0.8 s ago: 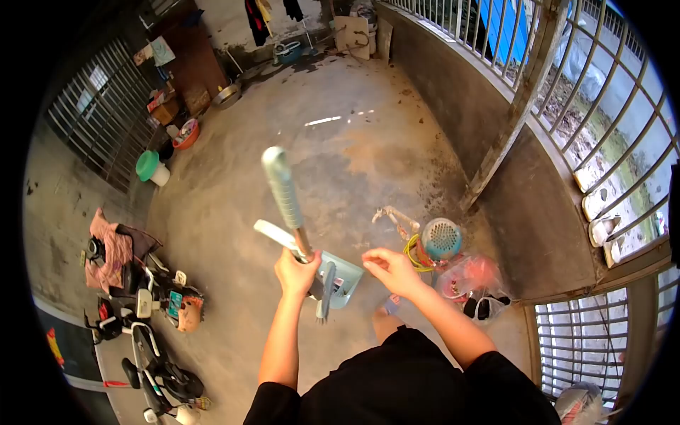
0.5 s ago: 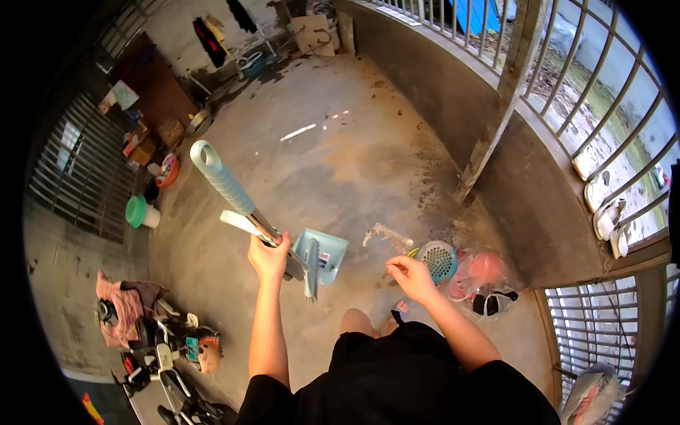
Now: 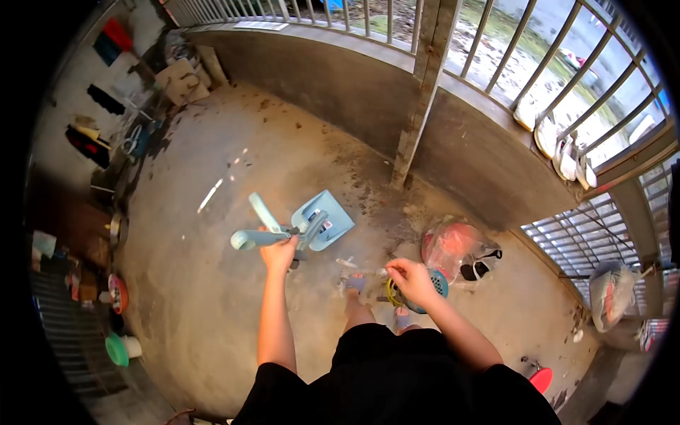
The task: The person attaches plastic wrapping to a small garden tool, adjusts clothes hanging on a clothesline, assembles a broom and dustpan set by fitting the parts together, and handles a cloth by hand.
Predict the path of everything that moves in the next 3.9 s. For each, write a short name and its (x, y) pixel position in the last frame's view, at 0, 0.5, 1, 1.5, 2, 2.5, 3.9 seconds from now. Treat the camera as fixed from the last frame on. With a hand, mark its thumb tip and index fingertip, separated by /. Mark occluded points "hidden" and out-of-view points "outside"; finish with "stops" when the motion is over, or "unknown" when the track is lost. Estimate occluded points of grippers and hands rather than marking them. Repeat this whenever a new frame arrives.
light blue broom and dustpan set: (306, 226) (366, 200) (377, 200) (379, 202) (380, 200) (380, 200) hidden
gray-green cloth: (296, 258) (333, 221) (360, 194) (357, 198) (376, 218) (489, 360) (547, 421)
left hand: (293, 238)/(281, 226) (347, 175)/(349, 160) (361, 177)/(353, 164) (354, 175)/(352, 182) (374, 193)/(374, 196) (492, 364)/(497, 355) (553, 419)/(552, 416)
right hand: (390, 271)/(389, 267) (384, 238)/(386, 235) (399, 236)/(400, 235) (432, 268)/(433, 265) (424, 257)/(425, 255) (492, 360)/(495, 355) outside

